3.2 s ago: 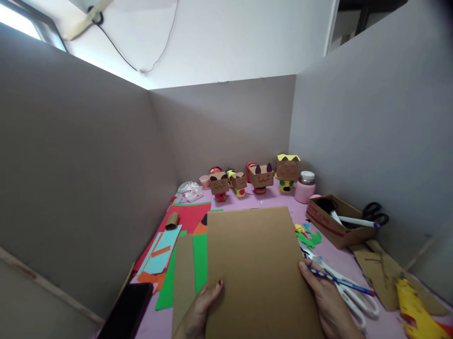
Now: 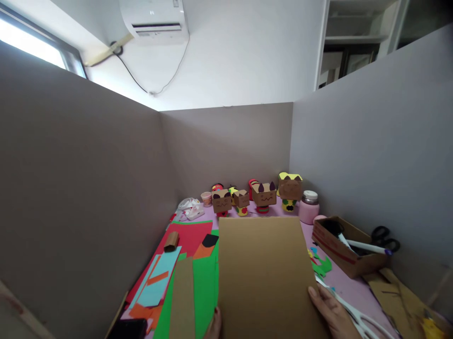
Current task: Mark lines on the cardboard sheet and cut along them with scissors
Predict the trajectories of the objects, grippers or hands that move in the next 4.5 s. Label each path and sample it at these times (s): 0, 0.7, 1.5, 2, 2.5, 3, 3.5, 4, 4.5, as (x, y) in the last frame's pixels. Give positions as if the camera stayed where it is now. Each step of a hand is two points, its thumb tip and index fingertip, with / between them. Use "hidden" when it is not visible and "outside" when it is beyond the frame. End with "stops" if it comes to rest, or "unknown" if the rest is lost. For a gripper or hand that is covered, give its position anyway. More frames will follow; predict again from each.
large brown cardboard sheet: (267, 281) (260, 284) (258, 267) (259, 266) (257, 265) (244, 258) (234, 252) (227, 252) (256, 253)
white-handled scissors: (352, 312) (352, 312) (352, 312) (352, 312) (352, 312) (352, 312) (339, 305) (336, 300) (340, 302)
right hand: (311, 287)/(300, 279) (309, 288)/(297, 282) (315, 299)/(299, 276) (310, 297)/(296, 274) (308, 295)/(295, 277) (332, 293)/(329, 286) (362, 329)/(341, 303) (332, 307)/(328, 295) (318, 305)/(321, 280)

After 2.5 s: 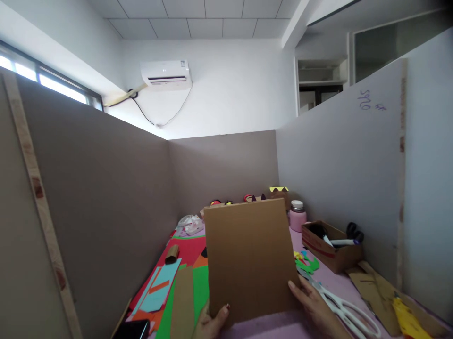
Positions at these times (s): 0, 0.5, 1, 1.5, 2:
large brown cardboard sheet: (250, 259) (239, 255) (231, 250) (224, 249) (247, 246)
white-handled scissors: (334, 303) (334, 303) (326, 298) (310, 276) (311, 275)
left hand: (226, 300)/(220, 279) (226, 295)/(213, 277) (218, 293)/(207, 277) (213, 292)/(202, 277) (224, 284)/(215, 265)
right hand: (292, 279)/(283, 269) (316, 281)/(315, 279) (348, 319)/(330, 299) (308, 284)/(309, 279) (297, 282)/(303, 267)

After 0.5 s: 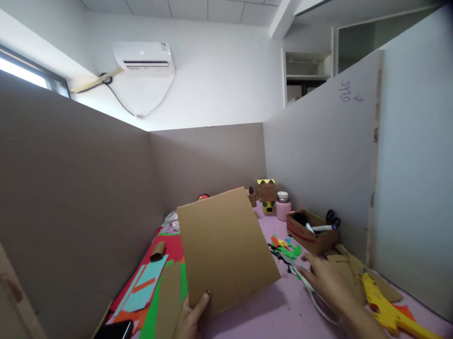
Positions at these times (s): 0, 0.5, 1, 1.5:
large brown cardboard sheet: (225, 249) (216, 244) (210, 244) (233, 239)
white-handled scissors: (310, 289) (306, 280) (291, 262) (292, 262)
left hand: (211, 289)/(199, 273) (203, 289)/(192, 274) (198, 288)/(186, 274) (208, 280)/(200, 261)
right hand: (297, 267)/(296, 264) (324, 296)/(309, 281) (290, 270)/(291, 265) (279, 269)/(285, 255)

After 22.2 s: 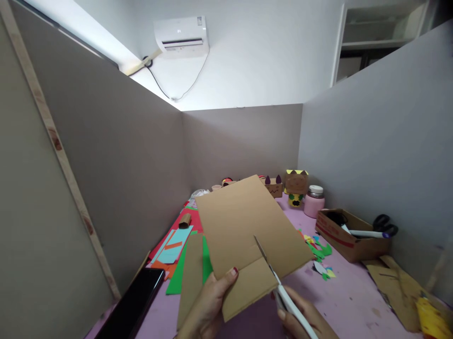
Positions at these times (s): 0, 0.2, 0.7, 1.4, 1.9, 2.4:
left hand: (236, 268)/(233, 255) (238, 269)/(234, 255) (242, 272)/(236, 256) (241, 277)/(241, 259) (244, 277)/(242, 258) (245, 276)/(238, 258)
right hand: (278, 310)/(272, 309) (278, 308)/(272, 303) (282, 308)/(272, 299) (284, 314)/(270, 298) (284, 310)/(272, 295) (282, 306)/(272, 295)

